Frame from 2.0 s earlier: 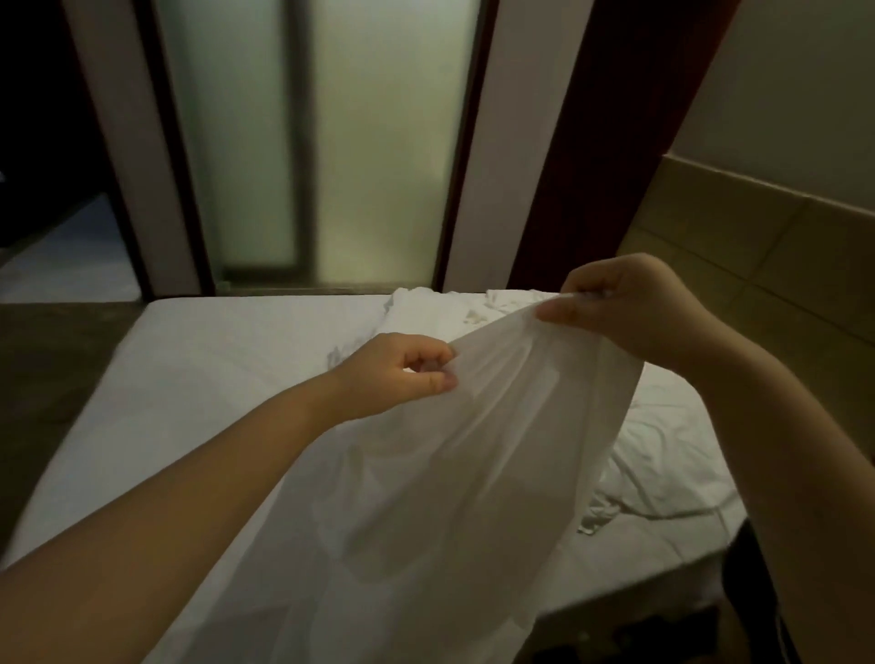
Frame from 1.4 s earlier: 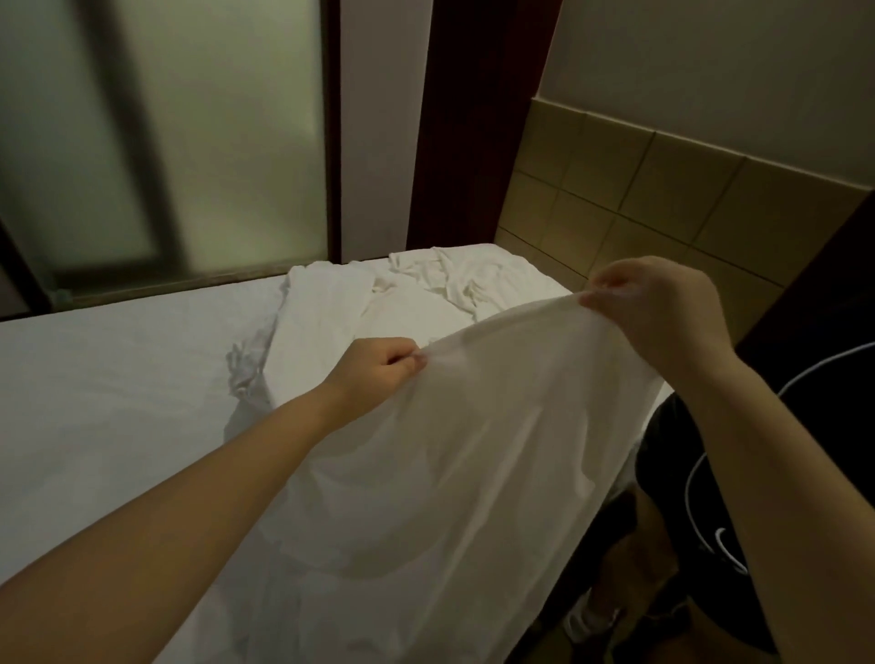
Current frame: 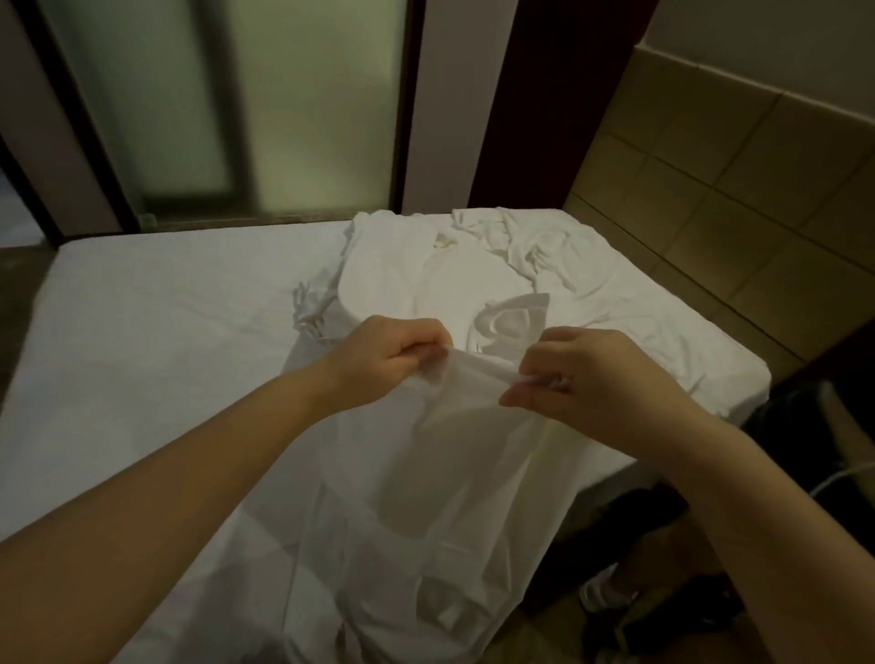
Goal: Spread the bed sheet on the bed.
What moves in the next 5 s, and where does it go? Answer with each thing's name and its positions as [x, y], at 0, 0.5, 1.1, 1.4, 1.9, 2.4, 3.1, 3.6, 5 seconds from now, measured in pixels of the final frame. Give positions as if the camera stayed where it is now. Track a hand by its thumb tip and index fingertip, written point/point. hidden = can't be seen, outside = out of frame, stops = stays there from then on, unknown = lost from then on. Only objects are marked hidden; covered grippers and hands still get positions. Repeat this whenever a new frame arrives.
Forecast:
white bed sheet: [437, 472] [440, 469] [420, 451] [420, 444] [418, 445] [425, 437] [446, 425] [496, 431] [555, 541]
left hand: [440, 344]/[452, 359] [519, 366]/[533, 374] [509, 385]/[523, 381] [511, 386]/[524, 390] [516, 385]/[519, 395] [490, 366]/[496, 352] [495, 310]/[501, 316] [559, 298]/[556, 285] [480, 379]/[496, 393]
right hand: [499, 397]/[508, 386] [523, 450]/[546, 452] [497, 414]/[517, 422] [504, 399]/[520, 408] [501, 399]/[517, 407] [497, 369]/[510, 379] [525, 326]/[532, 307] [622, 293]/[632, 289] [628, 326]/[644, 265]

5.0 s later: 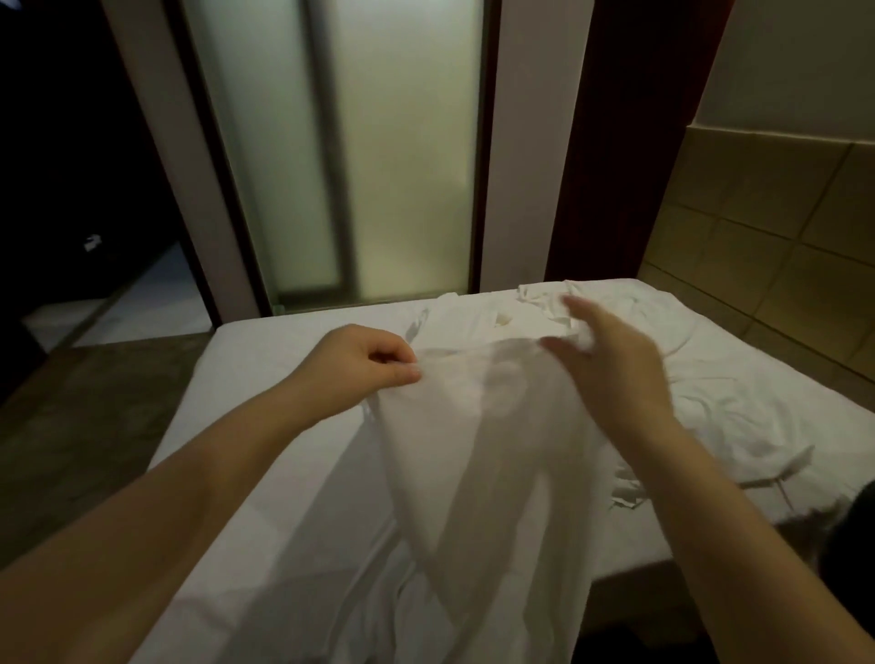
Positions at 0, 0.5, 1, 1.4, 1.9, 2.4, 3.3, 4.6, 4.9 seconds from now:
white bed sheet: [479, 500] [440, 491] [492, 477] [502, 475] [534, 497] [473, 451] [457, 418] [436, 434] [460, 399]
left hand: [422, 369]/[424, 374] [447, 380]/[447, 372] [532, 387]/[545, 383] [543, 403]/[551, 396] [552, 389]/[557, 391] [465, 315]/[469, 314] [487, 335]/[482, 329] [456, 325]/[454, 332] [454, 291]/[455, 312]
right hand: [539, 333]/[558, 290] [448, 380]/[462, 381] [599, 392]/[614, 402] [639, 377]/[662, 389] [709, 377]/[723, 386] [546, 295]/[546, 280] [529, 313]/[539, 319] [436, 331]/[455, 345] [455, 246]/[480, 263]

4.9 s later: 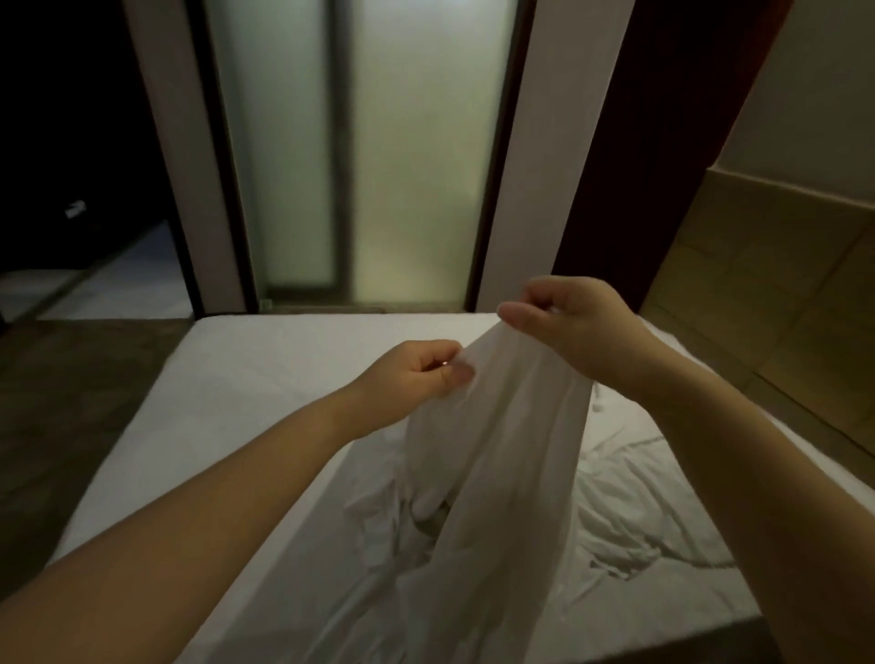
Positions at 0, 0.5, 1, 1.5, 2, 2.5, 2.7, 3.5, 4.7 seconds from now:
white bed sheet: [479, 507] [503, 191] outside [491, 315] [493, 367] [446, 396] [438, 402] [440, 409] [427, 416]
left hand: [482, 359]/[478, 382] [449, 63]/[453, 76] outside [439, 231]/[440, 241] [449, 271]/[450, 275] [425, 293]/[428, 292] [426, 298]/[431, 292] [434, 312]/[438, 307] [440, 316]/[445, 315]
right hand: [491, 305]/[522, 334] [601, 1]/[595, 25] outside [552, 140]/[555, 151] [558, 220]/[557, 219] [447, 286]/[450, 286] [427, 308]/[436, 301] [447, 297]/[442, 303] [435, 329]/[431, 327]

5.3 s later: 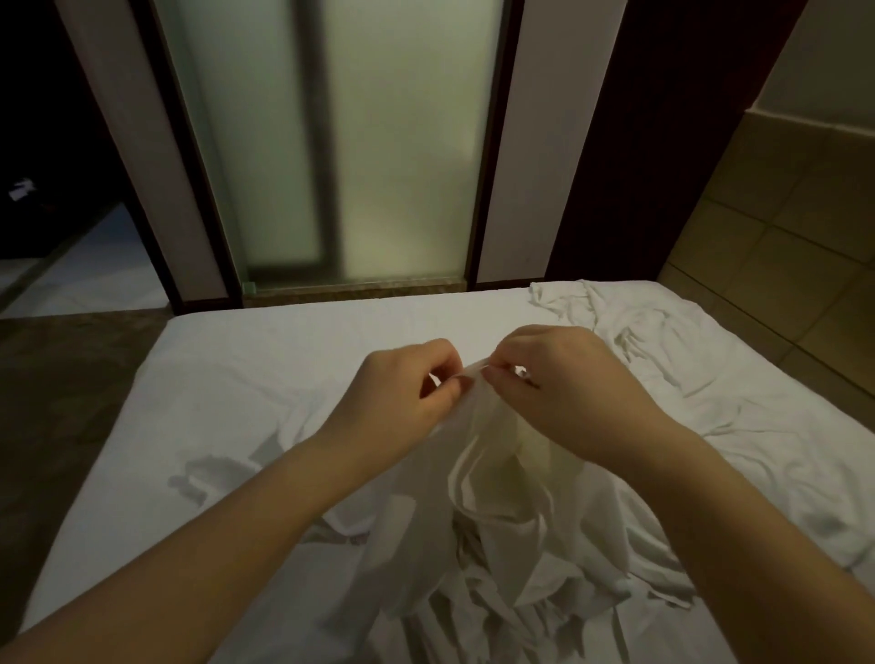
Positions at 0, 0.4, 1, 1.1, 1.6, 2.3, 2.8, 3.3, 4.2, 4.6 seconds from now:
white bed sheet: [465, 527] [479, 539] [554, 555] [568, 564] [606, 603] [630, 566] [606, 566] [620, 577] [644, 571] [649, 559]
left hand: [470, 371]/[468, 376] [500, 403]/[486, 414] [489, 413]/[487, 396] [503, 415]/[494, 404] [578, 456]/[570, 446] [639, 443]/[637, 434] [579, 425]/[579, 405] [643, 480]/[626, 469] [643, 430]/[587, 411] [651, 416]/[590, 408]
right hand: [481, 357]/[474, 370] [496, 383]/[488, 391] [599, 387]/[588, 396] [611, 389]/[599, 399] [679, 397]/[672, 402] [797, 338]/[778, 327] [782, 344]/[762, 333] [761, 341]/[740, 332] [733, 348]/[732, 371] [726, 360]/[757, 375]

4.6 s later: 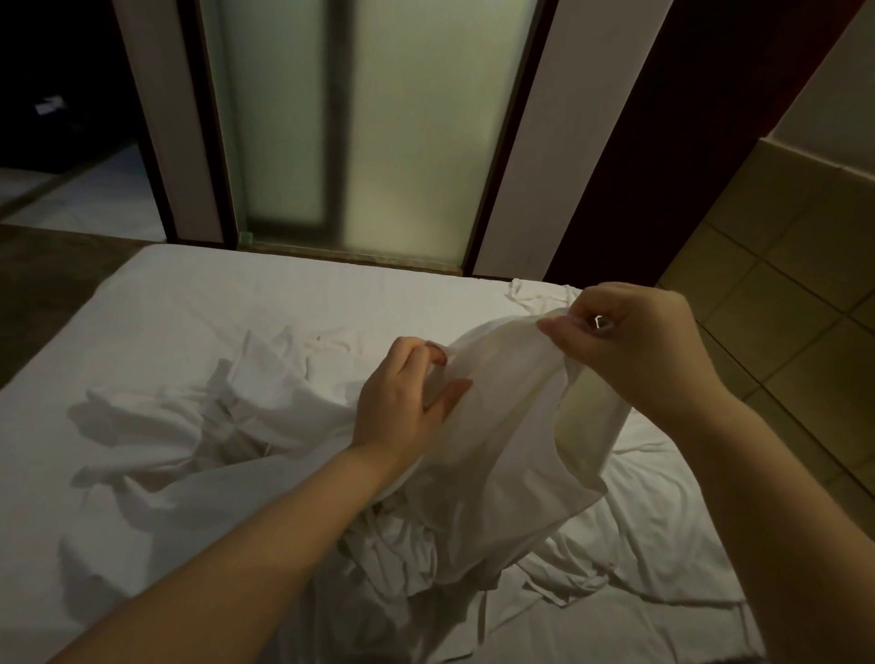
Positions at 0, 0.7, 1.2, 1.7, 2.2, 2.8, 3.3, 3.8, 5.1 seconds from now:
white bed sheet: [424, 500] [429, 494] [412, 478] [350, 467] [300, 452] [283, 455] [304, 462] [323, 483] [377, 484]
left hand: [468, 366]/[439, 360] [464, 355]/[454, 366] [434, 348]/[439, 365] [407, 361]/[413, 378] [360, 344]/[378, 336] [374, 358]/[373, 365] [360, 354]/[360, 369] [371, 380]/[363, 394] [363, 393]/[354, 391]
right hand: [541, 318]/[564, 336] [542, 300]/[569, 325] [525, 355]/[525, 347] [388, 385]/[401, 373] [379, 347]/[393, 351] [392, 325]/[406, 334] [409, 330]/[423, 338] [396, 332]/[409, 337] [478, 343]/[491, 350]

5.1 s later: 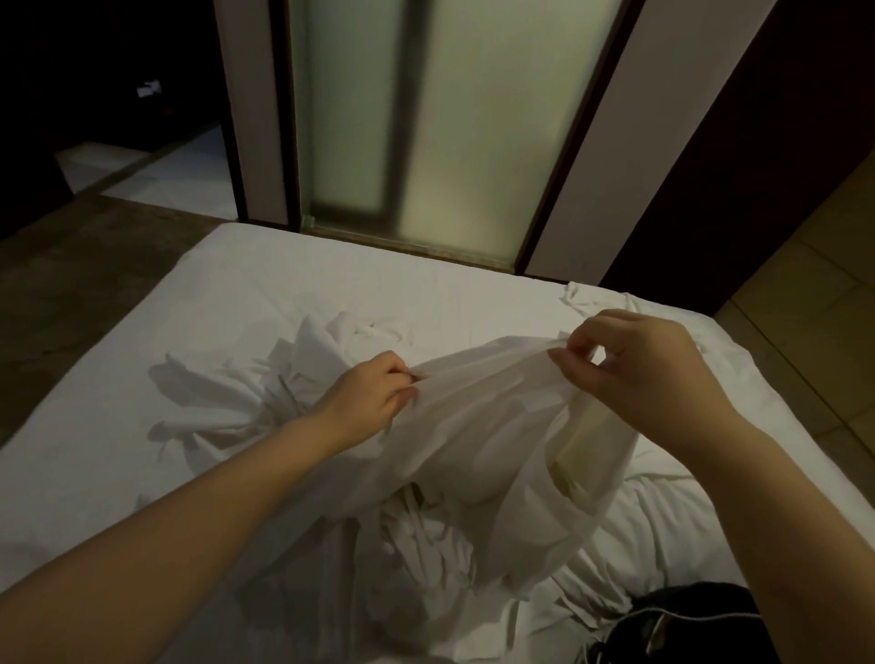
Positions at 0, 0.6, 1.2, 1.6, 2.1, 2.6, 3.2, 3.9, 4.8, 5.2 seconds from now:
white bed sheet: [431, 479] [415, 458] [434, 434] [425, 430] [426, 440] [390, 458] [333, 500] [331, 507] [356, 479] [368, 340]
left hand: [422, 386]/[411, 383] [395, 380]/[379, 393] [372, 322]/[370, 325] [379, 323]/[370, 335] [356, 318]/[356, 341] [402, 330]/[379, 353] [318, 401]/[313, 418] [265, 414]/[281, 410] [304, 341]/[302, 328] [362, 151]/[364, 158]
right hand: [551, 351]/[564, 360] [556, 336]/[568, 345] [578, 289]/[589, 302] [566, 277]/[578, 289] [600, 293]/[607, 307] [506, 310]/[504, 285] [296, 419]/[313, 407] [264, 423]/[272, 419] [342, 304]/[370, 327] [453, 138]/[482, 175]

